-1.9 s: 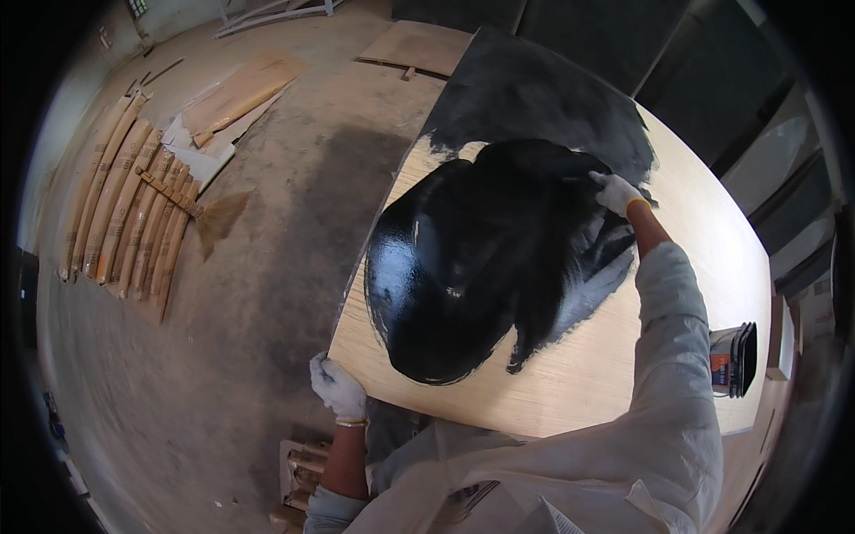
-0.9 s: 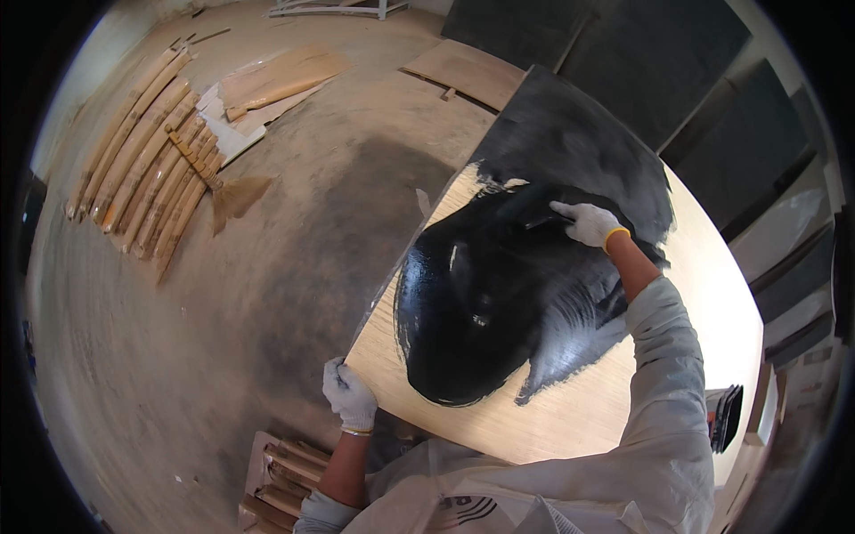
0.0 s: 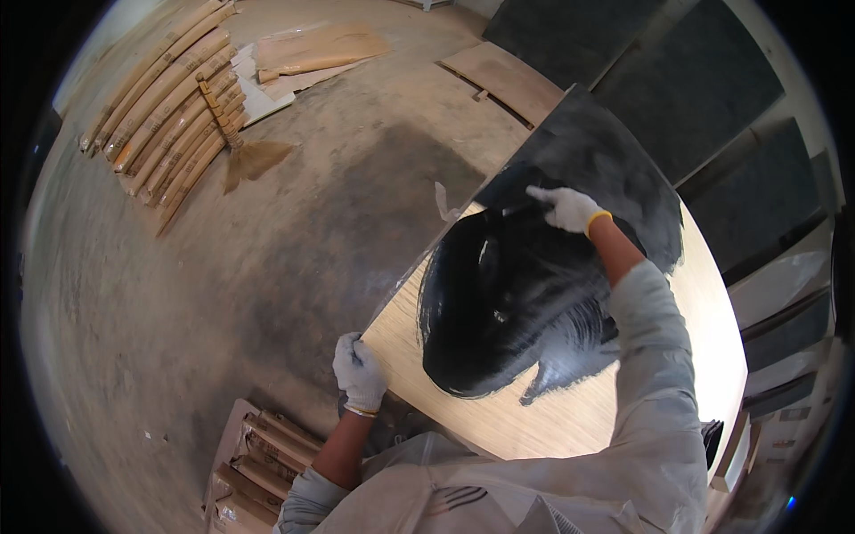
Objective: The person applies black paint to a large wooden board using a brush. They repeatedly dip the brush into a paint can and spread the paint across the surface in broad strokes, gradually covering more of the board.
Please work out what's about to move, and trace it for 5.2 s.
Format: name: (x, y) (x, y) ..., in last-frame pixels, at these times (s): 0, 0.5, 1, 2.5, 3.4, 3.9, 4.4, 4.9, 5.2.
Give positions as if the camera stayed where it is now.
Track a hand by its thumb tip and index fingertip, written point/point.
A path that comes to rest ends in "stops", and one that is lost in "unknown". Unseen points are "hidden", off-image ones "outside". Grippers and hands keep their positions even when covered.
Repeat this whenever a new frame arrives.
wide black paint brush: (514, 198) (516, 195) (493, 219) (421, 316) (426, 328) (504, 276) (512, 276) (537, 300) (418, 325)
left hand: (356, 346)/(362, 339) (359, 342)/(364, 335) (359, 341)/(364, 334) (341, 436)/(344, 437) (339, 461)/(344, 461) (355, 463)/(362, 464) (360, 482)/(365, 480) (368, 486)/(375, 486) (363, 479)/(367, 478)
right hand: (553, 220)/(529, 191) (551, 215)/(526, 189) (536, 235)/(511, 208) (457, 338)/(434, 307) (488, 340)/(456, 309) (544, 297)/(518, 266) (564, 283)/(531, 263) (586, 297)/(552, 288) (484, 298)/(438, 306)

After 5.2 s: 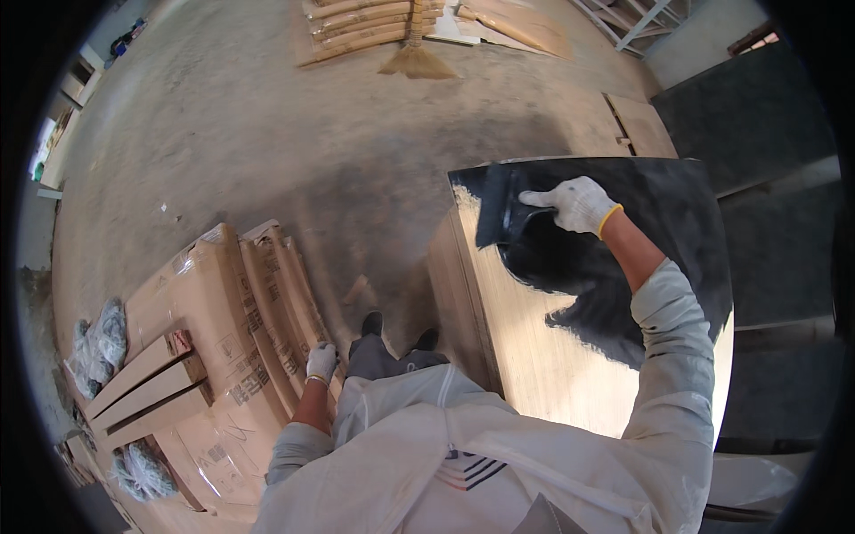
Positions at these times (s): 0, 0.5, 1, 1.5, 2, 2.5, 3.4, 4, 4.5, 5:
wide black paint brush: (505, 204) (483, 219) (501, 245) (479, 221) (522, 223) (526, 266) (528, 339) (544, 349) (542, 297) (537, 299)
left hand: (330, 343)/(335, 345) (328, 372)/(334, 373) (331, 373)/(335, 372) (334, 392)/(338, 392) (346, 400)/(352, 401) (349, 410)/(356, 410) (357, 405)/(362, 402) (366, 408)/(372, 406) (360, 404)/(365, 401) (362, 397)/(366, 394)
right hand: (567, 215)/(529, 200) (552, 207)/(509, 209) (553, 220)/(512, 229) (548, 204)/(507, 207) (582, 236)/(541, 221) (584, 268)/(546, 259) (581, 323)/(543, 325) (599, 336)/(560, 337) (597, 302)/(562, 292) (596, 303)/(558, 298)

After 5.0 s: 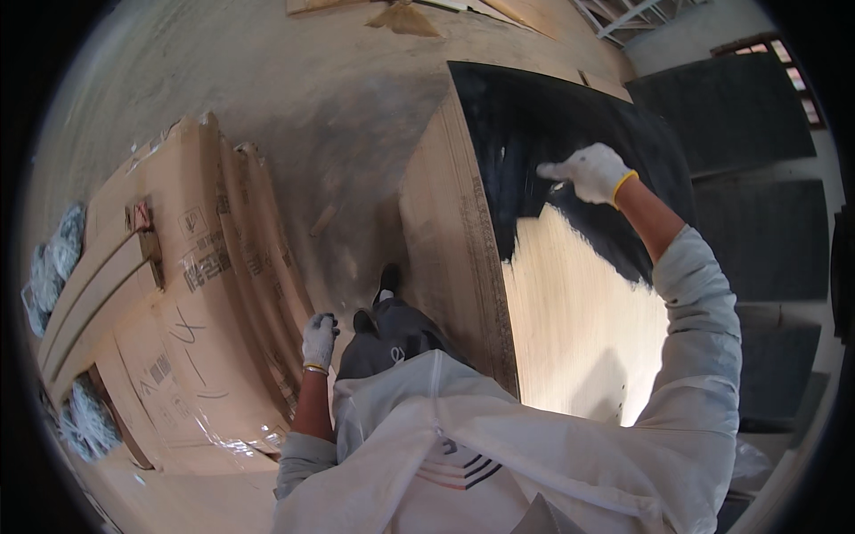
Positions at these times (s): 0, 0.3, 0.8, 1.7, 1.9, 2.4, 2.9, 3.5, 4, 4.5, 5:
wide black paint brush: (526, 180) (553, 236) (528, 242) (528, 267) (526, 243) (495, 101) (507, 165) (530, 176) (527, 111) (523, 140) (527, 175)
left hand: (328, 316)/(333, 314) (334, 314)/(340, 313) (328, 327)/(334, 326) (494, 296)/(498, 266) (489, 250)/(493, 231) (472, 84)/(460, 70) (490, 136)/(488, 117) (529, 139)/(530, 131) (532, 92)/(534, 82) (521, 115)/(526, 105) (520, 155)/(517, 136)
right hand: (585, 183)/(547, 180) (611, 241)/(574, 228) (590, 243)/(550, 234) (507, 276)/(501, 252) (509, 280)/(503, 255) (500, 342)/(500, 322) (471, 384)/(480, 373) (461, 368)/(469, 356) (449, 377)/(456, 368) (451, 394)/(459, 383) (449, 399)/(457, 388)

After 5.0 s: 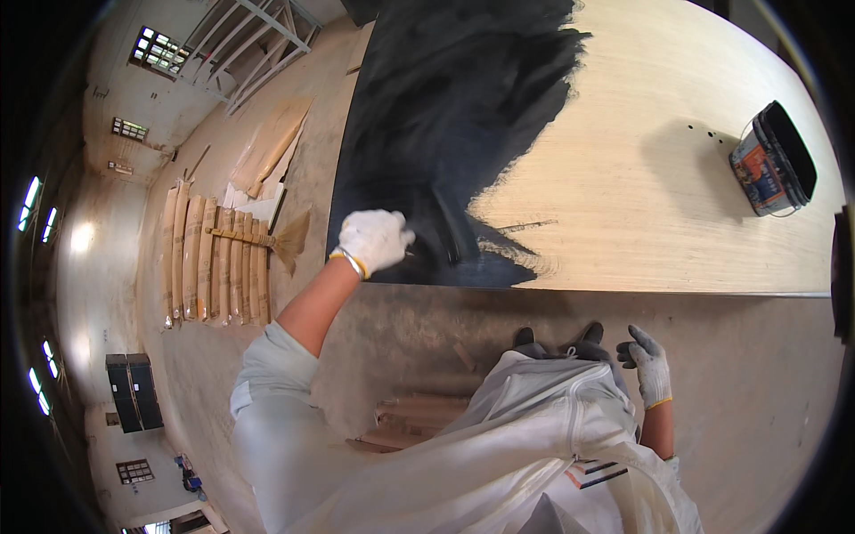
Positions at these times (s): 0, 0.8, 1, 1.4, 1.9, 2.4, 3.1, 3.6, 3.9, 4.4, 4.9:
wide black paint brush: (434, 227) (431, 238) (426, 256) (449, 261) (400, 219) (483, 214) (535, 224) (516, 234) (502, 240) (529, 260) (562, 267)
left hand: (412, 236)/(394, 232) (431, 270)/(411, 276) (429, 284)/(411, 300) (463, 291)/(447, 310) (398, 242)/(384, 252) (472, 250)/(451, 254) (514, 246)/(490, 254) (516, 263)/(487, 274) (507, 269)/(480, 281) (536, 295)/(513, 310) (540, 294)/(519, 306)
right hand: (634, 344)/(631, 327) (640, 318)/(633, 302) (647, 316)/(639, 301) (657, 309)/(647, 298) (675, 310)/(664, 298) (672, 330)/(665, 315) (704, 321)/(699, 309) (718, 342)/(714, 342) (716, 326)/(717, 329) (715, 311)/(717, 317) (714, 310)/(717, 317)

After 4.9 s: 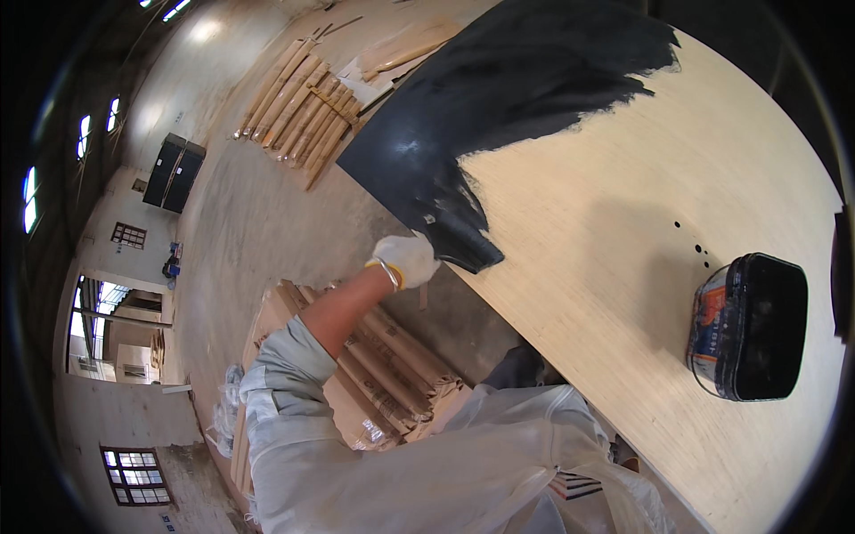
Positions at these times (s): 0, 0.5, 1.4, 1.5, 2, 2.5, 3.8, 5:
wide black paint brush: (464, 248) (431, 221) (468, 239) (455, 216) (549, 208) (441, 148) (533, 160) (818, 340)
left hand: (427, 250)/(413, 251) (411, 242)/(396, 242) (441, 255)/(420, 253) (435, 230)/(415, 228) (515, 223)/(502, 222) (421, 158)/(412, 156) (519, 174)/(507, 173) (693, 354)/(683, 332)
right hand: (618, 426)/(614, 434) (620, 425)/(616, 434) (612, 438)/(610, 443) (612, 445)/(610, 442) (605, 459)/(605, 450) (600, 471)/(604, 460) (601, 478)/(613, 463) (768, 417)/(809, 388)

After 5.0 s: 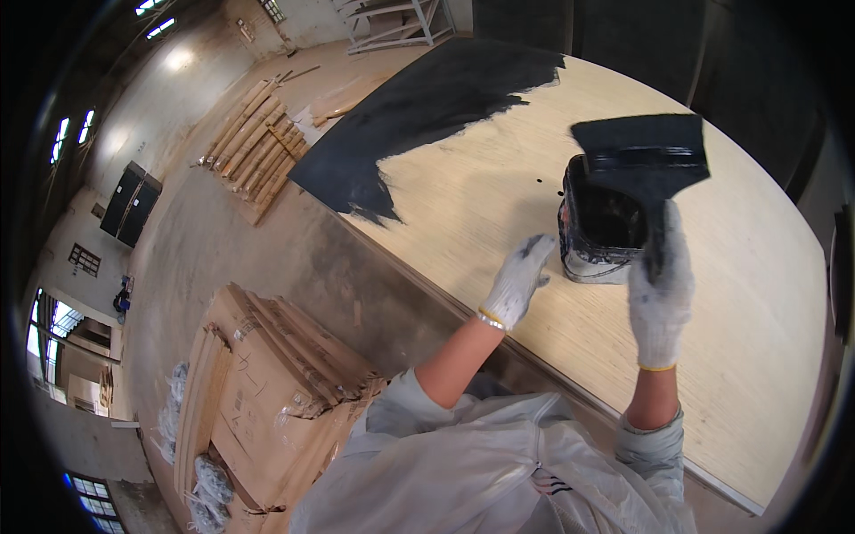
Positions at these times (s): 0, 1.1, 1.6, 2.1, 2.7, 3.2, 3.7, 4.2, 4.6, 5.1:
wide black paint brush: (644, 163) (743, 290) (767, 363) (775, 391) (786, 420) (812, 391) (690, 242) (501, 138) (671, 208) (581, 180)
black paint bucket with orange label: (603, 224) (710, 279) (768, 371) (776, 402) (771, 402) (770, 399) (774, 408) stops
left hand: (548, 235)/(549, 241) (687, 275)/(676, 265) (768, 363)/(756, 347) (784, 398)/(773, 380) (790, 391)/(782, 388) (772, 368)/(762, 367) (488, 271)/(488, 253) (463, 270)/(465, 251) (455, 272)/(457, 255) (446, 260)/(452, 246)
right hand: (645, 257)/(667, 204) (737, 358)/(741, 325) (763, 411)/(760, 409) (764, 432)/(760, 426) (785, 446)/(788, 427) unknown

